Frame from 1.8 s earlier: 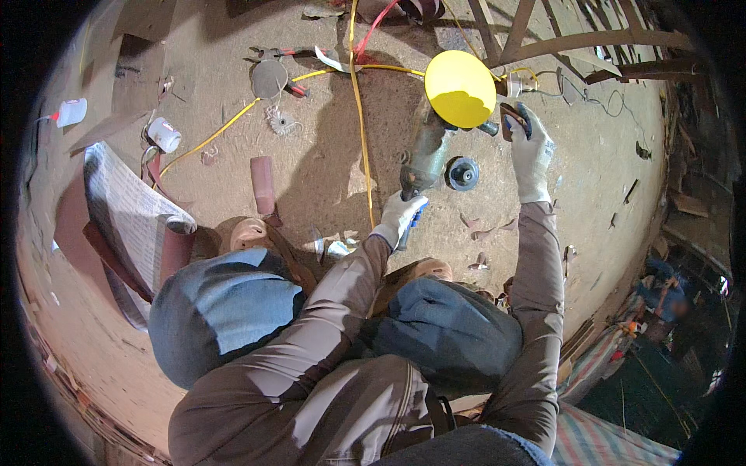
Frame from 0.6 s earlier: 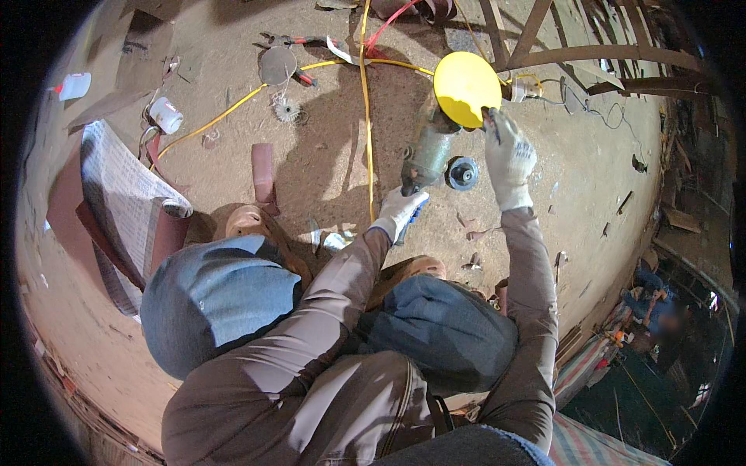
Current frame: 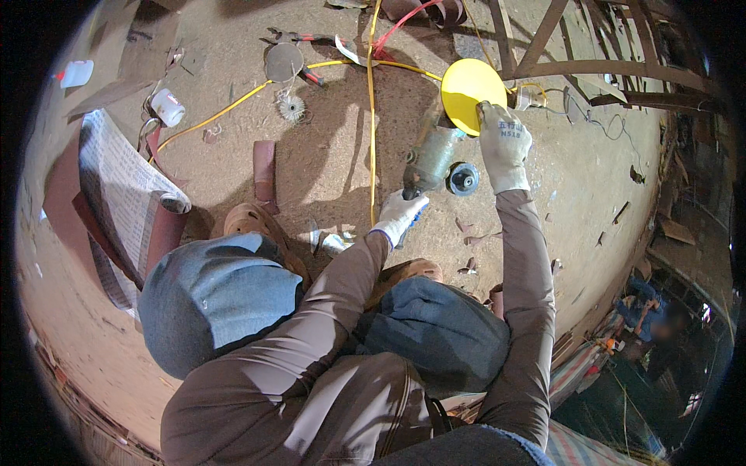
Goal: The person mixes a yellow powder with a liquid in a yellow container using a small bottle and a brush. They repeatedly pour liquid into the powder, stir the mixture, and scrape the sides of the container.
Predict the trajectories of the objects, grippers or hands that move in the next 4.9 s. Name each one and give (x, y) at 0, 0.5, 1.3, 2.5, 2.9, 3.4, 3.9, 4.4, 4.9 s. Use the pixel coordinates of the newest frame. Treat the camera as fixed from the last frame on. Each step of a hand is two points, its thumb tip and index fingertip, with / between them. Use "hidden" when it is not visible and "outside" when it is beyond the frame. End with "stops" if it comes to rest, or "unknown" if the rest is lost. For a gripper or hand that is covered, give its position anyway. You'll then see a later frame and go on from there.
small worn sandpaper piece: (480, 111) (479, 104) hidden (436, 190) (436, 190) hidden hidden hidden hidden
left hand: (428, 196)/(422, 202) (428, 199)/(420, 204) (427, 197)/(419, 206) (455, 250)/(434, 236) (385, 434)/(358, 400) (127, 427)/(136, 432) unknown
right hand: (485, 114)/(486, 107) (483, 109)/(483, 100) (478, 134)/(480, 119) (466, 354)/(474, 349) (424, 408)/(429, 401) outside/(546, 452) (607, 302)/(598, 287) unknown

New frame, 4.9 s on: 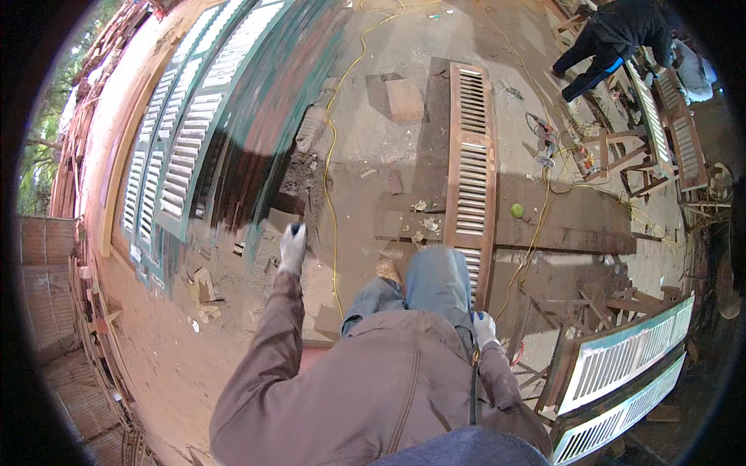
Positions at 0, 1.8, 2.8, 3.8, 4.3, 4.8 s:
left hand: (306, 227)/(306, 230) outside outside (626, 18)/(625, 19) (618, 24)/(615, 23) (664, 61)/(663, 63)
right hand: (472, 311)/(474, 314) (500, 23)/(500, 29) outside (626, 22)/(627, 25) (649, 52)/(650, 54) (651, 54)/(649, 55)

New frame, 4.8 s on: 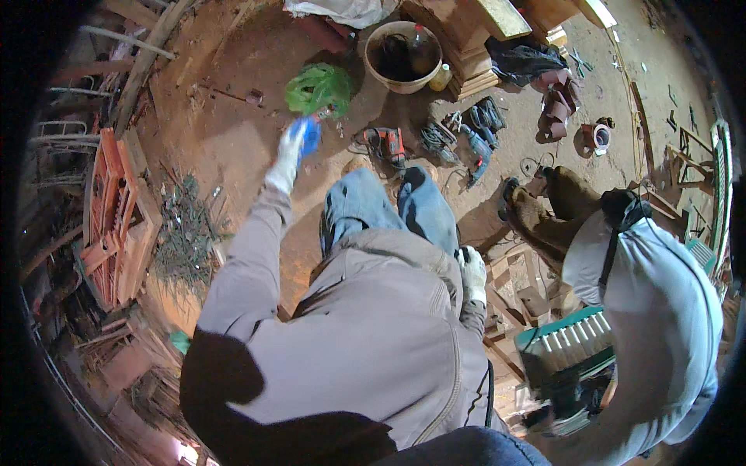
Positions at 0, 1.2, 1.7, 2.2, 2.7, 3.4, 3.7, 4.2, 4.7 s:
left hand: (303, 130)/(309, 128) outside outside outside outside outside outside outside outside
right hand: (458, 251)/(461, 250) (533, 63)/(537, 66) (490, 13)/(492, 14) (477, 7)/(479, 10) outside (462, 22)/(466, 27) (446, 9)/(447, 15) outside (470, 9)/(471, 5)

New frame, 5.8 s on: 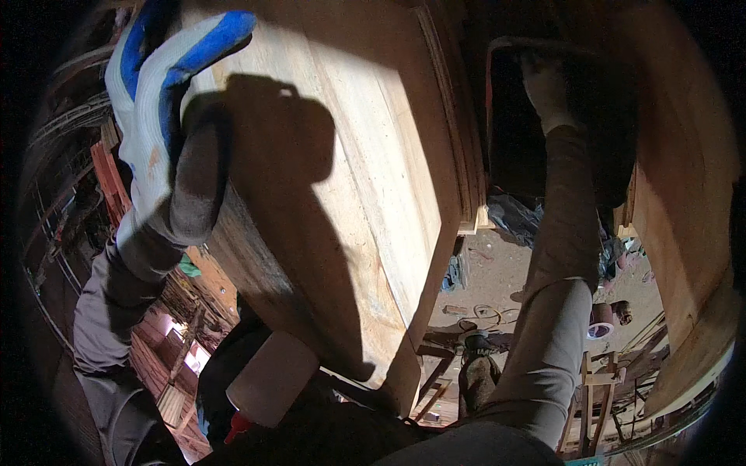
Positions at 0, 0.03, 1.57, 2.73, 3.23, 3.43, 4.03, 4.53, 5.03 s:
black plastic bag: (519, 219) (519, 219) (519, 219) (519, 219) (519, 219) (519, 219) (536, 220) (545, 220) (550, 228)
left hand: (216, 148)/(218, 22) (216, 145)/(219, 17) (202, 147)/(201, 34) (220, 113)/(214, 4) (214, 129)/(198, 15) (221, 132)/(213, 43) (184, 106)/(184, 23) (179, 93)/outside (207, 1)/outside
right hand: (529, 60)/(537, 57) (534, 66)/(541, 64) (560, 138)/(569, 138) (506, 96)/(510, 90) (561, 77)/(583, 67) (544, 191)/(571, 190) (479, 242)/(480, 240) (530, 201)/(536, 207) (502, 239)/(530, 258)

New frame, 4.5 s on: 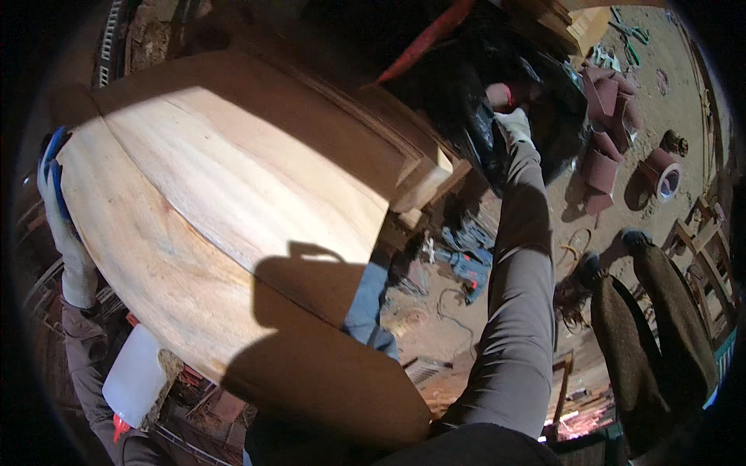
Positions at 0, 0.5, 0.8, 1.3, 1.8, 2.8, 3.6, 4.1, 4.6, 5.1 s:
small orange metal can: hidden (510, 163) (501, 301) (418, 444) (363, 431) (422, 444) (477, 446) (521, 440) (566, 429) (622, 414)
left hand: (71, 193)/(60, 146) (69, 144)/(73, 112) (111, 111)/(106, 94) (142, 221)/(123, 205) (468, 405)/(463, 388) (469, 450)/(477, 442) (508, 450)/(513, 443) (561, 440)/(566, 435) (587, 406)/(584, 409) (625, 396)/(623, 395)
right hand: (496, 111)/(509, 114) (483, 158)/(532, 155) (465, 302)/(525, 292) (413, 439)/(432, 442) (365, 431)/(367, 431) (423, 443)/(420, 445) (478, 445)/(475, 449) (523, 439)/(521, 439) (567, 428)/(567, 429) (622, 414)/(624, 414)

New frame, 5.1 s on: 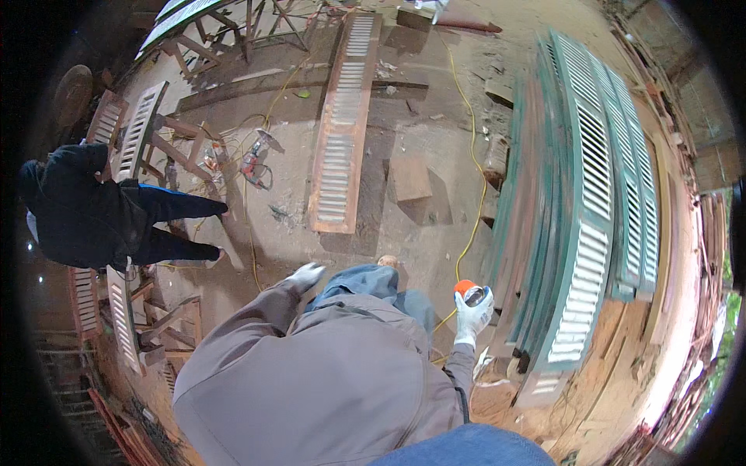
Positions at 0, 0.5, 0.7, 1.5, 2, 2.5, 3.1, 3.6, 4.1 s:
small orange metal can: (470, 292) (545, 169) (555, 97) (532, 17) outside outside outside outside outside
left hand: (321, 268)/(317, 272) (468, 124)/(463, 129) (450, 120)/(442, 125) outside/(468, 2) (441, 6)/(439, 12) outside outside outside outside/(367, 1)
right hand: (457, 294)/(488, 288) (533, 178)/(555, 168) (547, 108)/(561, 97) (529, 22)/(539, 21) outside outside outside outside outside

